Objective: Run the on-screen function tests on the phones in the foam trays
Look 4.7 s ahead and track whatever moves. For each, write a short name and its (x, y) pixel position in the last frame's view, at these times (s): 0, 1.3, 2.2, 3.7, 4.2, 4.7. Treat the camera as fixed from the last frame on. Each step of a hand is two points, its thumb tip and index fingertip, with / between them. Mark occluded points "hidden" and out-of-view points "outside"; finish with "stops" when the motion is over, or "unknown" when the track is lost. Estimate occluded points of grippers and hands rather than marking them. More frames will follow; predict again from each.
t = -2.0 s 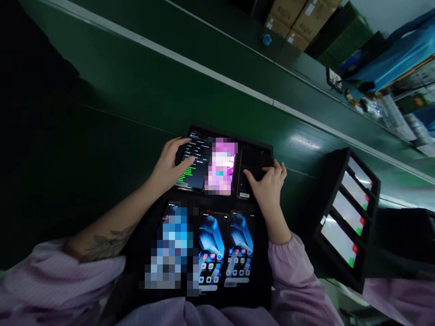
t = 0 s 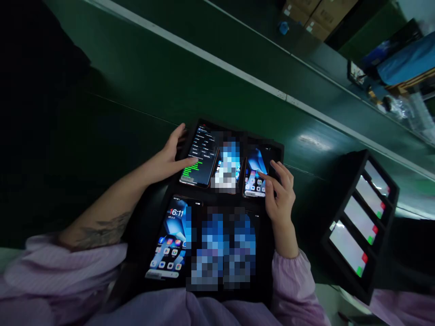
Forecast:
left hand: (199, 159)/(182, 123) (197, 173)/(191, 133) (196, 170)/(191, 132) (200, 172)/(188, 130) (200, 179)/(193, 134) (201, 175)/(192, 132)
right hand: (268, 180)/(255, 175) (233, 193)/(224, 189) (235, 187)/(230, 171) (236, 184)/(229, 172) (231, 182)/(228, 167) (231, 181)/(227, 167)

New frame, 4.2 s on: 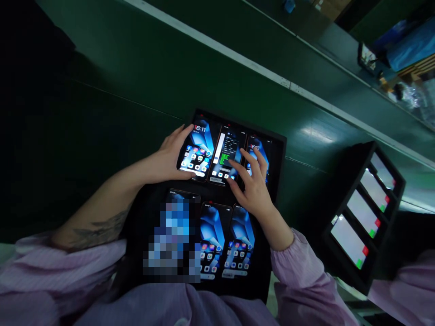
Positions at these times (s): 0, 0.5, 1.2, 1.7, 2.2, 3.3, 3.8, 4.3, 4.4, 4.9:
left hand: (197, 174)/(189, 126) (198, 169)/(188, 123) (197, 167)/(183, 119) (198, 158)/(179, 112) (197, 159)/(178, 113) (197, 158)/(176, 112) (190, 145)/(182, 118) (188, 133)/(184, 119) (187, 131)/(184, 119) (172, 133)/(171, 123)
right hand: (230, 177)/(226, 161) (229, 176)/(226, 161) (229, 174)/(227, 159) (230, 164)/(229, 159) (235, 165)/(229, 161) (236, 165)/(232, 155) (242, 167)/(237, 158) (265, 190)/(255, 191) (267, 186)/(256, 187) (266, 189)/(254, 187)

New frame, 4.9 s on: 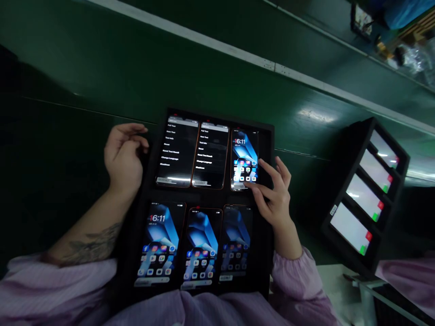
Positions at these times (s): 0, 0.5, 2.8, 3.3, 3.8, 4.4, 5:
black foam tray with six phones: (207, 197) (207, 197) (207, 197) (202, 206) (228, 129) stops
right hand: (254, 186)/(243, 185) (256, 182)/(244, 181) (321, 244)/(329, 234) (266, 270)/(273, 251) (277, 172)/(278, 152) (232, 190)/(223, 182) (257, 189)/(245, 187)

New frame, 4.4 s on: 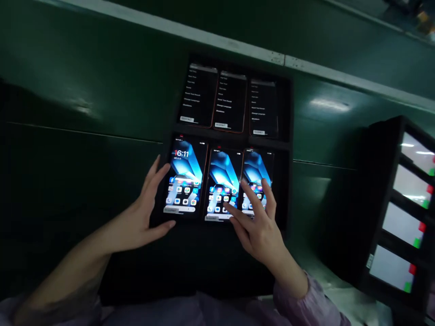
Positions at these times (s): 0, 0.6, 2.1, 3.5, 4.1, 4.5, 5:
left hand: (173, 214)/(160, 163) (182, 208)/(158, 156) (190, 189)/(147, 129) (184, 178)/(152, 133) (190, 190)/(154, 134) (182, 178)/(152, 135) (160, 167)/(149, 128)
right hand: (234, 214)/(223, 204) (263, 216)/(248, 212) (260, 205)/(258, 191) (223, 208)/(224, 187) (220, 206)/(223, 184) (219, 208)/(223, 186) (272, 187)/(292, 165)

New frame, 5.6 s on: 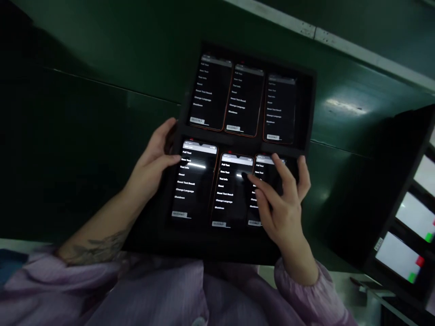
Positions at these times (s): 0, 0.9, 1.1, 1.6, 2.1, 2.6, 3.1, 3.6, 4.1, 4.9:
black foam tray with six phones: (240, 146) (240, 146) (240, 146) (241, 146) (240, 174) (240, 176) (240, 176) (240, 176) (241, 158) (237, 142)
left hand: (179, 155)/(169, 118) (189, 157)/(174, 120) (189, 156)/(174, 119) (179, 127)/(174, 106) (166, 157)/(169, 138) (199, 89)/(186, 60) (208, 95)/(187, 57) (201, 92)/(187, 64) (182, 148)/(178, 120) (195, 177)/(178, 127)
right hand: (265, 188)/(254, 175) (254, 189)/(243, 176) (269, 187)/(257, 176) (319, 176)/(314, 155) (312, 186)/(318, 165) (251, 118)/(250, 106) (306, 120)/(290, 117) (310, 121)/(295, 116) (304, 155)/(310, 142) (242, 200)/(236, 185)

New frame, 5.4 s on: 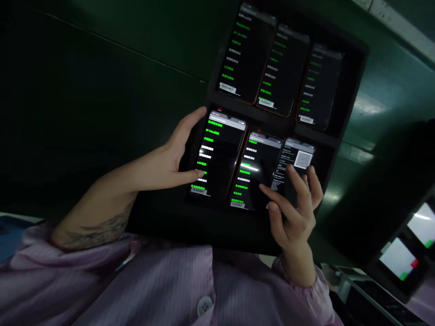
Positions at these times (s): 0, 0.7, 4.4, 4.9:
left hand: (205, 176)/(202, 108) (204, 186)/(205, 118) unknown
right hand: (271, 199)/(257, 185) (304, 203)/(291, 186) (305, 185)/(290, 169) (283, 154)/(271, 144)

